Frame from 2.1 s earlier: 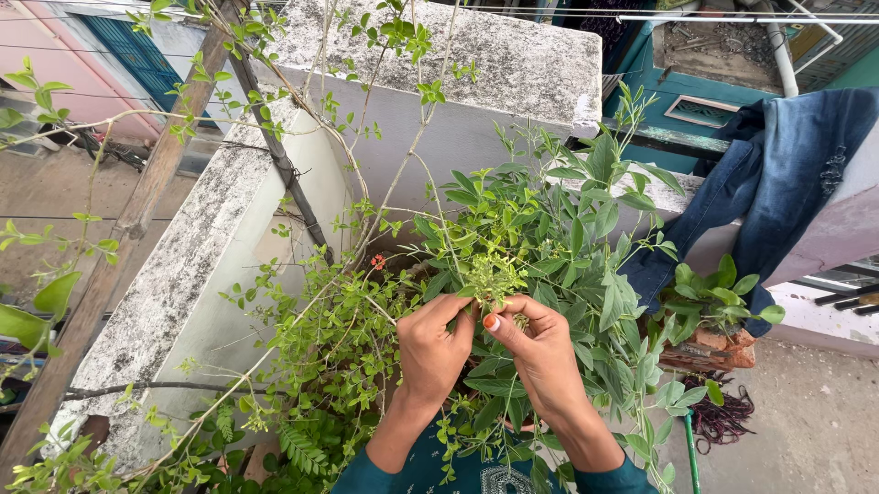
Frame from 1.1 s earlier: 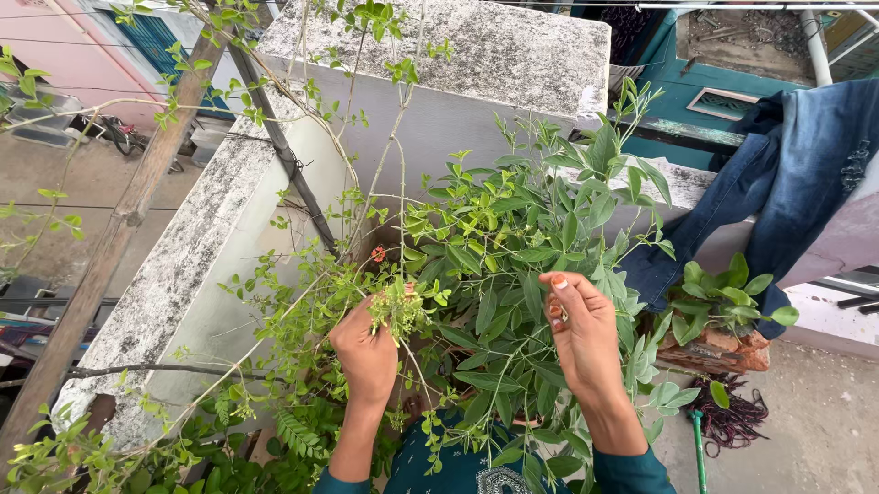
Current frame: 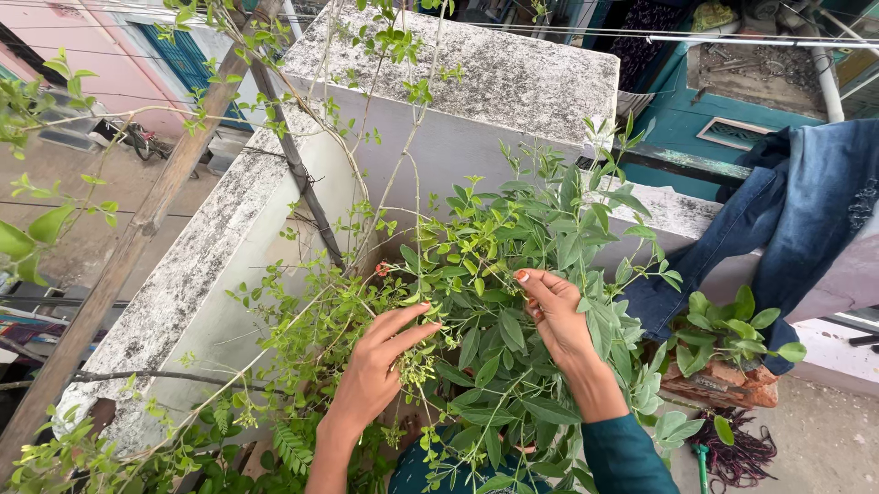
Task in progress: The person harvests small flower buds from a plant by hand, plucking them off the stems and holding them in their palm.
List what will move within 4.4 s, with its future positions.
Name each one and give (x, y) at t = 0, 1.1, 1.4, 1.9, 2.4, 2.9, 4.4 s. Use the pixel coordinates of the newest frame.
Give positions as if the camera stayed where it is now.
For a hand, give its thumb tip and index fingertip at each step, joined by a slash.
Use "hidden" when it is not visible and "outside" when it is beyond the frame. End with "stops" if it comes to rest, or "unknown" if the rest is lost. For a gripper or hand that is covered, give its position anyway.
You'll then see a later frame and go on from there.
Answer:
bunch of small white flower buds: hidden (492, 363) (495, 365) hidden hidden hidden (469, 387)
leafy jasmine branches: (419, 336) (448, 278) (449, 283) (446, 283) (438, 284) (441, 286) (424, 296)
left hand: (388, 362)/(436, 324) (460, 319)/(458, 318) (460, 322)/(461, 316) (462, 326)/(459, 324) (452, 320)/(450, 320) (459, 322)/(453, 324) (438, 334)/(429, 325)
right hand: (525, 278)/(517, 275) (482, 333)/(474, 334) (486, 335)/(474, 334) (481, 342)/(474, 335) (497, 336)/(488, 334) (474, 356)/(474, 345) (456, 364)/(447, 360)

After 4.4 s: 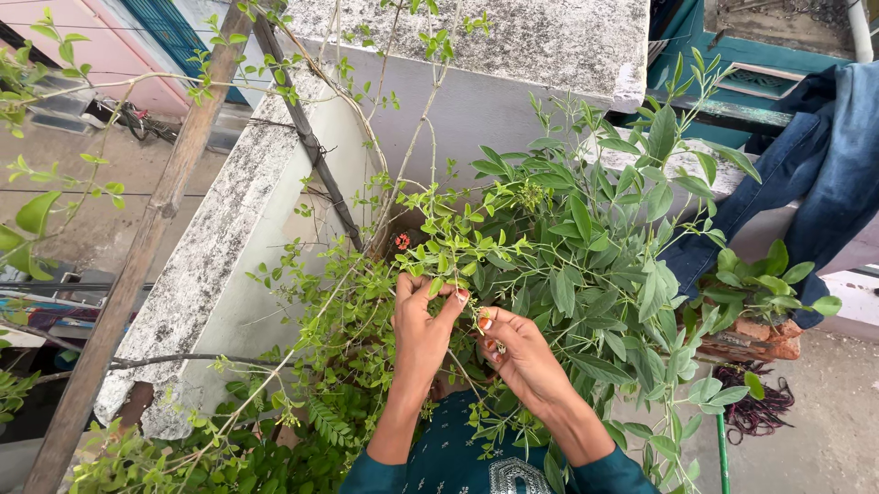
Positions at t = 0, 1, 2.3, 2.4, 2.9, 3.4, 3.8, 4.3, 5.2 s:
bunch of small white flower buds: (497, 346) hidden hidden hidden hidden (577, 200) (529, 115) (484, 103) (644, 157)
leafy jasmine branches: (448, 257) (414, 237) (400, 251) (408, 249) (426, 267) (454, 297) (447, 294) (394, 158) outside
left hand: (464, 295)/(454, 286) (431, 288)/(419, 280) (413, 297)/(414, 299) (418, 303)/(419, 303) (432, 322)/(423, 316) (479, 348)/(471, 341) (483, 354)/(469, 335) (380, 162)/(381, 85) outside
right hand: (483, 324)/(474, 321) (433, 276)/(431, 268) (431, 292)/(423, 287) (434, 294)/(427, 294) (452, 314)/(447, 321) (575, 165)/(557, 165) (515, 80)/(511, 81) (471, 77)/(460, 73) (659, 123)/(649, 119)

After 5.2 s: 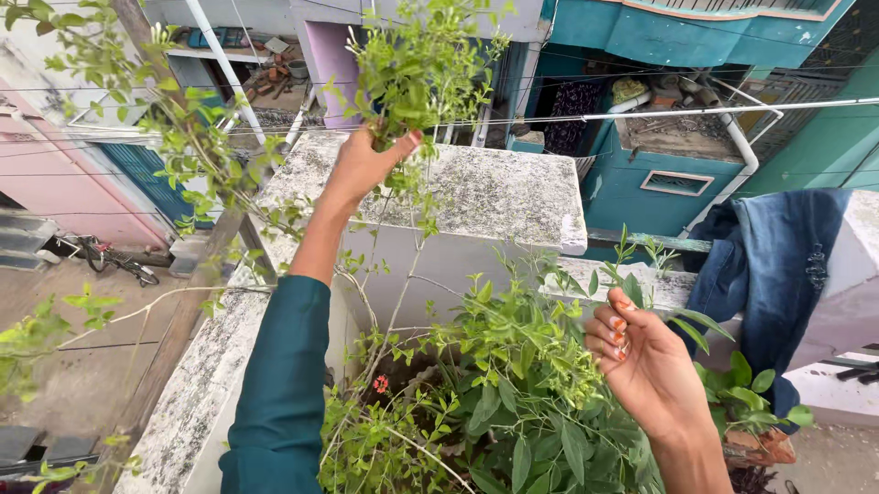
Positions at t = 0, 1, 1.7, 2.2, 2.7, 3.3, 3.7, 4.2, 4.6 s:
bunch of small white flower buds: (621, 338) (696, 423) (698, 433) (699, 439) (661, 447) (662, 452) (671, 450) (679, 454) (686, 458)
leafy jasmine branches: (412, 96) (661, 322) (645, 316) (631, 312) (640, 337) (646, 342) (634, 325) (638, 344) (634, 347)
left hand: (419, 138)/(403, 123) (610, 344)/(611, 321) (585, 340)/(590, 316) (563, 333)/(571, 310) (573, 345)/(589, 331) (580, 348)/(594, 337) (564, 338)/(580, 321) (566, 350)/(587, 337) (564, 344)/(580, 336)
right hand: (626, 306)/(616, 302) (674, 413)/(678, 387) (678, 402)/(673, 384) (712, 413)/(703, 410) (663, 410)/(649, 410) (659, 416)/(646, 424) (678, 432)/(665, 427) (649, 414)/(643, 419) (692, 431)/(681, 435)

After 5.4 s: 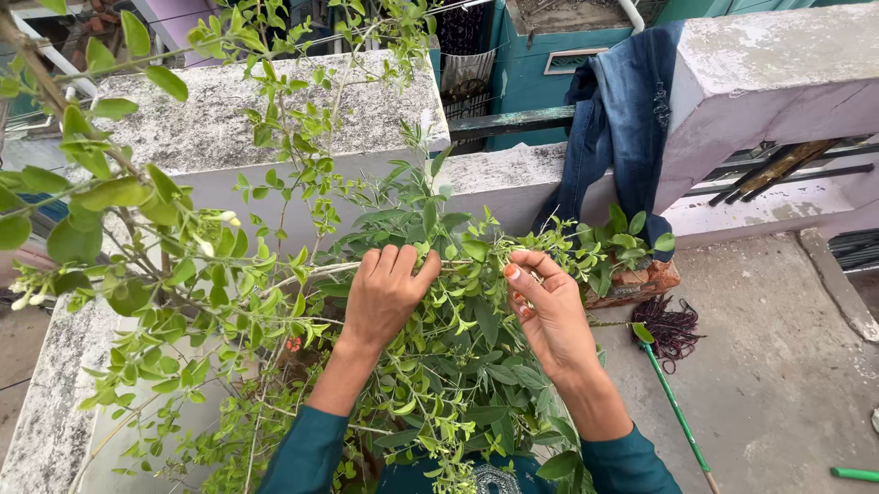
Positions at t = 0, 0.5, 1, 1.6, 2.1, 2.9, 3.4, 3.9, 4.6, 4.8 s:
bunch of small white flower buds: (524, 304) (535, 305) (535, 307) (541, 304) hidden hidden (564, 287) (558, 291) (550, 298) (548, 299)
leafy jasmine branches: (467, 268) (473, 272) (471, 271) (471, 275) (471, 278) (470, 278) (470, 283) (466, 294) (471, 296) (468, 289)
left hand: (416, 266)/(427, 253) (421, 275)/(432, 262) (419, 273)/(429, 260) (418, 273)/(427, 260) (418, 276)/(428, 262) (418, 281)/(428, 265) (418, 283)/(429, 269) stops
right hand: (513, 272)/(512, 260) (523, 271)/(517, 264) (527, 275)/(521, 274) (536, 280)/(531, 276) (521, 281)/(520, 282) (523, 267)/(522, 261) (566, 262)/(566, 261) (518, 282)/(506, 273) (524, 285)/(525, 288) (538, 272)/(539, 279)

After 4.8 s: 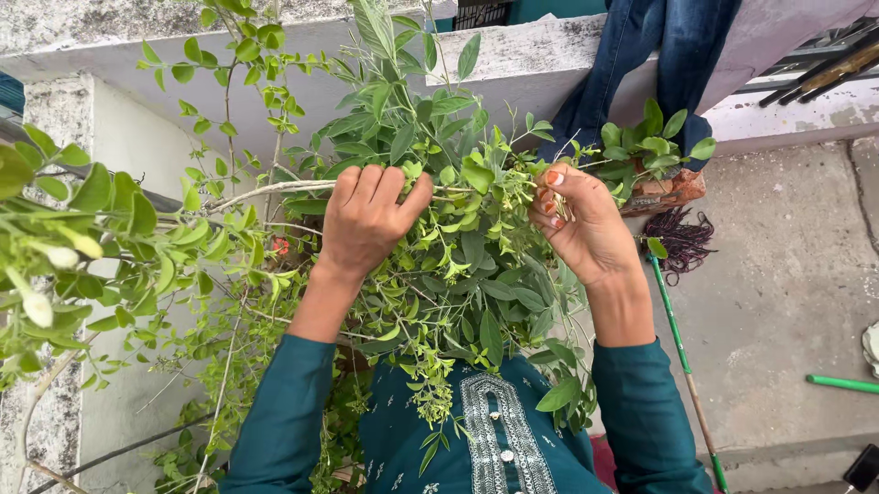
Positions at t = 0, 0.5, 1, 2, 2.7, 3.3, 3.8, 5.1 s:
bunch of small white flower buds: (560, 209) (556, 194) (551, 181) (580, 189) hidden hidden hidden hidden
leafy jasmine branches: (467, 192) (471, 176) (469, 176) (480, 185) (478, 189) (453, 143) (455, 136) (374, 53)
left hand: (410, 185)/(420, 174) (412, 172)/(421, 158) (420, 187)/(430, 168) (427, 194)/(436, 179) (424, 192)/(435, 180) (376, 158)/(387, 137) (383, 160)/(395, 136) (297, 88)/(293, 79)
right hand: (552, 174)/(552, 184) (544, 181)/(542, 171) (504, 186)/(518, 167) (551, 185)/(545, 159) (566, 180)/(558, 184) (574, 199)/(567, 192) (556, 205)/(547, 203) (580, 193)/(571, 188)

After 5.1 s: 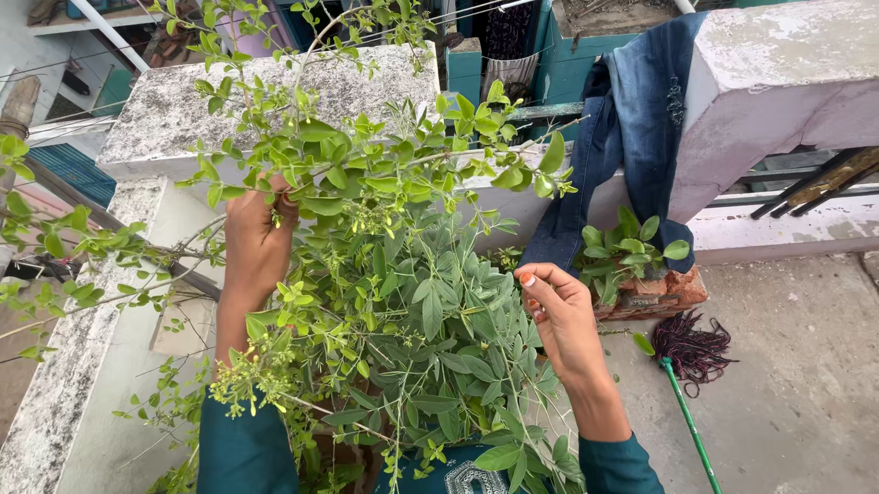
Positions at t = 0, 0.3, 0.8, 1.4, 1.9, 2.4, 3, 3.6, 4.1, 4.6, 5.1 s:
bunch of small white flower buds: hidden (541, 311) (539, 306) (550, 312) (571, 291) (490, 295) (447, 242) (502, 274) (491, 284) (507, 268) (524, 252)
leafy jasmine branches: (357, 172) (361, 208) (364, 251) (367, 257) (409, 230) (424, 251) (413, 215) (435, 201) (418, 229) (348, 201) (398, 203)
left hand: (297, 194)/(297, 189) (284, 220)/(279, 207) (293, 253)/(301, 240) (297, 250)/(302, 238) (341, 234)/(358, 220) (413, 247)/(421, 239) (455, 263)/(454, 259) (478, 276)/(479, 230) (442, 314)/(450, 286) (363, 255)/(300, 201) (350, 256)/(341, 223)
right hand: (527, 279)/(520, 274) (532, 278)/(518, 277) (539, 270)/(519, 284) (550, 285)/(538, 296) (584, 267)/(565, 270) (488, 264)/(471, 271) (453, 163)/(411, 225) (492, 239)/(484, 264) (477, 257)/(471, 280) (444, 263)/(440, 275) (530, 216)/(505, 217)

